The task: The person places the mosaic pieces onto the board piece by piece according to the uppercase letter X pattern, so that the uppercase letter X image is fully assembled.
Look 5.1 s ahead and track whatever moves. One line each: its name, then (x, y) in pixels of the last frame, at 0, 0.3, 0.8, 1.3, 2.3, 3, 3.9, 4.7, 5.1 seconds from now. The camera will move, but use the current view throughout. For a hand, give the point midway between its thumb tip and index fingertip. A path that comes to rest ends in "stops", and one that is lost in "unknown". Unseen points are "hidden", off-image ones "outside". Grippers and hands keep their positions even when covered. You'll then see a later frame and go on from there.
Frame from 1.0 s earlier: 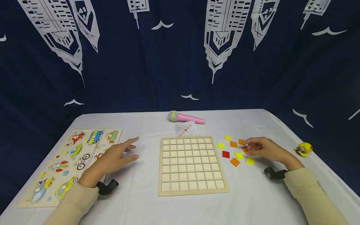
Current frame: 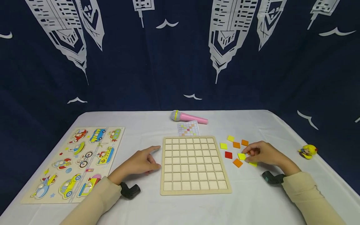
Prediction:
yellow square mosaic tile: (242, 156) (242, 155) (237, 151) (222, 148) (197, 143) (183, 145) (176, 146) stops
right hand: (247, 158) (248, 157) (244, 153) (228, 149) (203, 144) (189, 144) (182, 146) (186, 145) (200, 144)

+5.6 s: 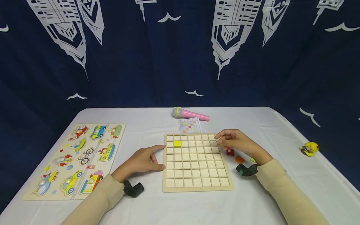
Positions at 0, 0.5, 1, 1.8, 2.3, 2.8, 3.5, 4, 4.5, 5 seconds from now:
orange square mosaic tile: (240, 160) (240, 160) (240, 160) (239, 160) (236, 152) (227, 149) (213, 143) (208, 142) stops
right hand: (221, 141) (238, 145) (248, 157) (247, 161) (243, 154) (235, 150) (219, 144) (215, 142) (214, 144) (216, 141)

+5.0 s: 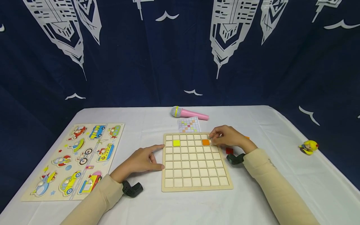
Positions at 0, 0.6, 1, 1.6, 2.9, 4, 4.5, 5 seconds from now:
yellow square mosaic tile: (225, 142) (225, 142) (225, 142) (227, 143) (208, 138) (185, 147) stops
right hand: (215, 140) (228, 136) (229, 140) (233, 144) (214, 139) (192, 147) stops

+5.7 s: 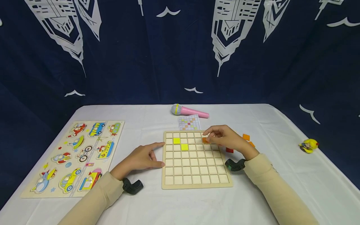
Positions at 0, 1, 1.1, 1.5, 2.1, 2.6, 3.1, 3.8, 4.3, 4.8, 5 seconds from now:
orange square mosaic tile: (251, 144) (251, 144) (251, 144) (251, 144) (250, 146) (247, 141) (233, 139) (217, 143) (210, 143) (204, 145) (202, 145)
right hand: (210, 138) (249, 137) (252, 138) (257, 143) (257, 146) (253, 142) (240, 142) (224, 145) (215, 144) (210, 145) (209, 146)

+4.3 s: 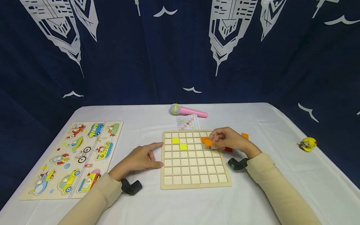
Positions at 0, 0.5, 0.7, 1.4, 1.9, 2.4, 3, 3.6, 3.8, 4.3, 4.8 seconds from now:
orange square mosaic tile: (208, 142) (202, 144) (201, 145) stops
red square mosaic tile: (228, 149) (228, 149) (228, 149) (228, 149) (228, 149) (228, 149) (228, 149) (229, 148) (228, 146) (220, 144) (210, 147)
right hand: (214, 144) (208, 145) (207, 145) (206, 147) (212, 142) (227, 141) (233, 148) (236, 150) (235, 148) (226, 144) (217, 148)

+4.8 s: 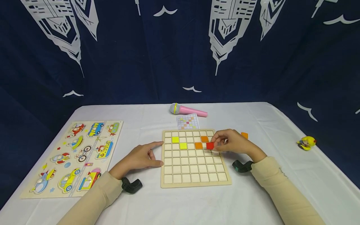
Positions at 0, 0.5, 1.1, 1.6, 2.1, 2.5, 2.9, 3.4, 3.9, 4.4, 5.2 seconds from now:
red square mosaic tile: (210, 146) (202, 149) (193, 152) stops
orange square mosaic tile: (245, 135) (245, 135) (245, 135) (245, 135) (245, 135) (245, 135) (245, 135) (245, 135) (245, 135) (245, 135) (229, 135)
right hand: (217, 147) (209, 150) (201, 153) (199, 154) (205, 151) (217, 143) (235, 133) (250, 133) (252, 136) (252, 136) (235, 136)

